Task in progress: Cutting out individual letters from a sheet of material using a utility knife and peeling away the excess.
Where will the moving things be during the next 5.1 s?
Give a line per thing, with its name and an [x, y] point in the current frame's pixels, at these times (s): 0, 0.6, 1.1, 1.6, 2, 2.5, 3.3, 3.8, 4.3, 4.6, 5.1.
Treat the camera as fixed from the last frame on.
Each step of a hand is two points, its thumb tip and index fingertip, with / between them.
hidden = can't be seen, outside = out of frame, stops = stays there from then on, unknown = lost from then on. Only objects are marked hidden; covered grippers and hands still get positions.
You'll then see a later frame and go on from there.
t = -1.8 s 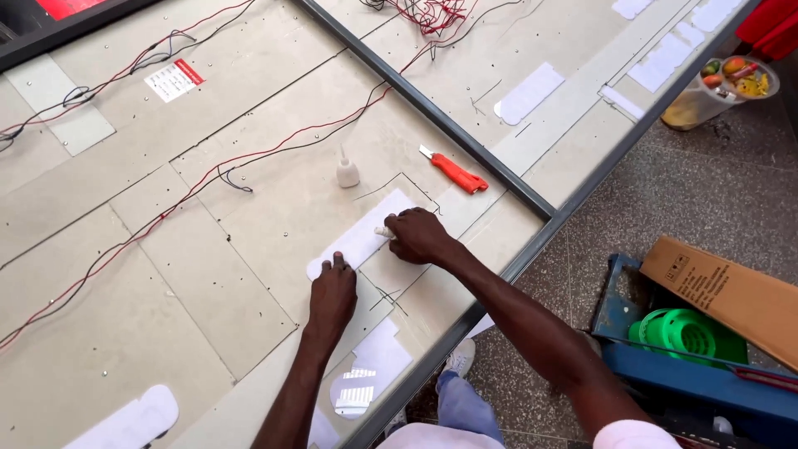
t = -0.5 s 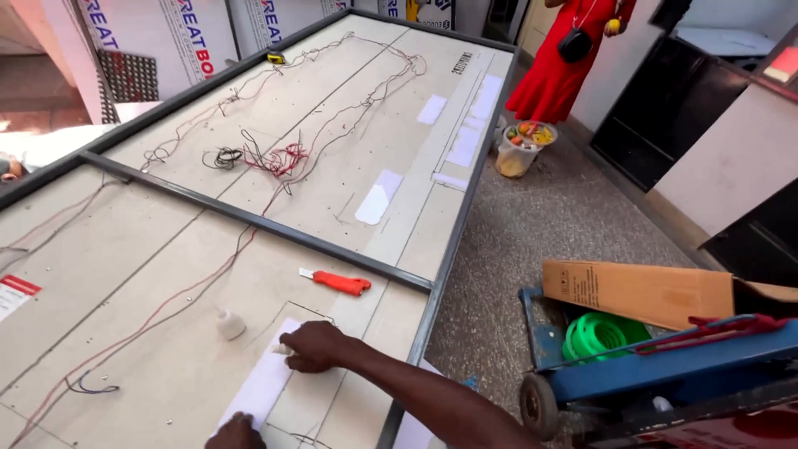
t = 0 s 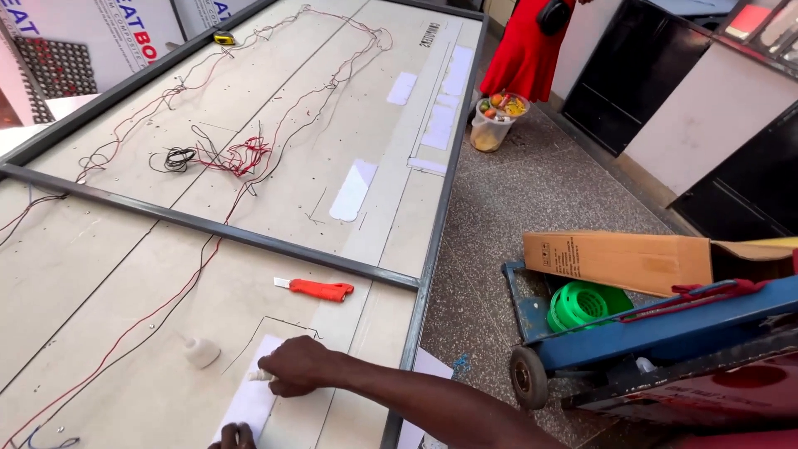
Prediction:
small white spray bottle: [261, 374] [245, 379] [261, 373] [292, 322] [299, 317] [300, 333] [286, 356] [266, 373] [260, 371] [259, 373] [263, 387]
right hand: [276, 383]/[282, 375] [265, 387]/[270, 381] [262, 383]/[265, 369] [283, 337]/[283, 327] [286, 330]/[286, 321] [305, 338]/[286, 325] [284, 367]/[259, 357] [270, 380]/[279, 373] [273, 380]/[276, 375] [270, 386]/[277, 379] [275, 396]/[270, 384]

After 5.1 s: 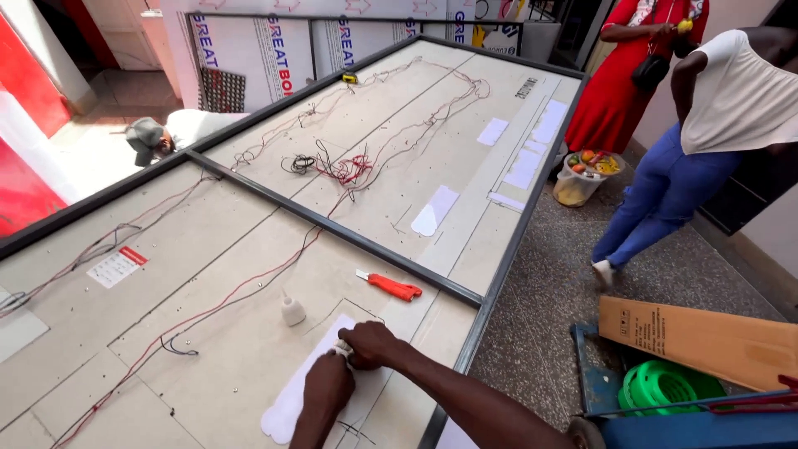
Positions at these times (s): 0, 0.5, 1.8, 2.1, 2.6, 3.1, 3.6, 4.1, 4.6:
small white spray bottle: [343, 349] [346, 349] [348, 342] [357, 350] [347, 325] [351, 329] [354, 339] [311, 394] [308, 391]
right hand: [351, 359]/[348, 349] [354, 358]/[352, 351] [352, 349]/[354, 345] [358, 358]/[347, 336] [351, 335]/[354, 335] [350, 339]/[345, 327] [360, 346]/[345, 329] [314, 409]/[316, 388] [308, 402]/[311, 389]

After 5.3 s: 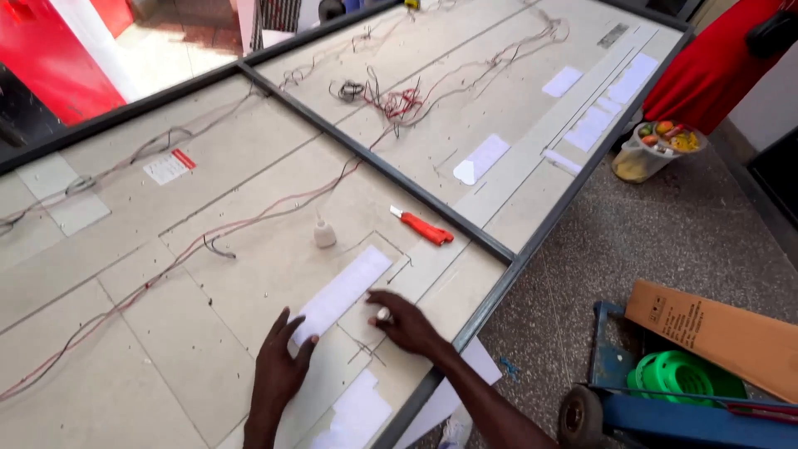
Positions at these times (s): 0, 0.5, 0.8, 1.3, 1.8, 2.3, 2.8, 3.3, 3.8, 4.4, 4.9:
orange utility knife: [424, 227] [413, 230] [410, 233] [393, 275] [372, 322] [393, 314] [404, 308] [407, 303] [397, 298] [395, 301] [409, 291]
translucent glue bottle with nozzle: [324, 234] [324, 234] [332, 240] [336, 316] [343, 358] [364, 348] [372, 337] [376, 329] [369, 325] [332, 358] [279, 341]
small white spray bottle: [384, 316] [431, 248] [428, 247] [398, 308] [363, 358] [383, 353] [391, 347] [395, 339] [388, 332] [394, 355] [409, 350]
short white acrylic word cutout: [357, 412] [357, 412] [357, 412] [357, 412] [357, 412] [362, 414] [351, 412] [310, 377] [284, 373] [278, 384] [278, 384]
left hand: [314, 338]/[303, 318] [338, 242]/[300, 224] [347, 244]/[333, 238] [341, 326]/[333, 309] [329, 448]/[317, 399] outside/[333, 419] outside/[324, 416] [307, 417]/[288, 399] [288, 410]/[267, 387] [337, 354]/[339, 344] [279, 336]/[277, 325]
right hand: [371, 320]/[367, 300] [428, 253]/[427, 227] [423, 252]/[427, 226] [380, 294]/[379, 287] [342, 374]/[356, 344] [358, 360]/[374, 332] [363, 347]/[383, 321] [369, 337]/[390, 311] [364, 335]/[377, 310] [377, 340]/[377, 317] [404, 315]/[419, 272]

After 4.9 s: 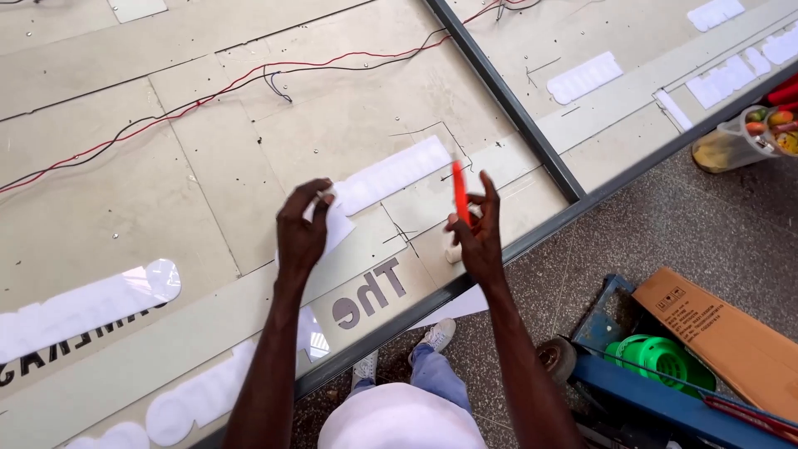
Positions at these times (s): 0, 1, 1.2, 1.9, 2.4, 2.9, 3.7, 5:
orange utility knife: [460, 195] [435, 238] [444, 246] [429, 256] [425, 272] [435, 269] [415, 280] [409, 271]
translucent glue bottle with nozzle: [324, 200] [269, 209] [274, 212] stops
small white spray bottle: [454, 248] [456, 222] stops
left hand: [328, 193]/[328, 183] [278, 207]/[256, 186] [275, 223]/[239, 203] [396, 288]/[399, 279] [403, 287]/[398, 272] [368, 279]/[374, 267] [377, 285]/[385, 278] [361, 280]/[367, 276]
right hand: [456, 214]/[487, 175] [435, 238]/[441, 220] [431, 238]/[441, 231] [402, 252]/[412, 252] [396, 262]/[412, 262] [414, 252]/[422, 254] [383, 271]/[405, 270] [378, 260]/[397, 265]

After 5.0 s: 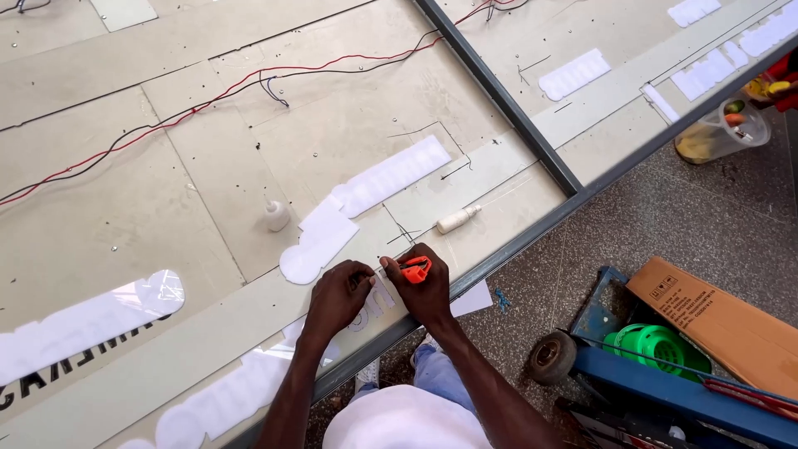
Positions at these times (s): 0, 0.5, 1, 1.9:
orange utility knife: [414, 268] [411, 264] [417, 257] [446, 259]
left hand: [366, 280]/[372, 276] [366, 279]/[371, 275] [365, 278]/[370, 275] [382, 285]/[388, 275]
right hand: [384, 259]/[402, 264] [387, 256]/[398, 261] [387, 249]/[405, 257] [426, 246]/[432, 244]

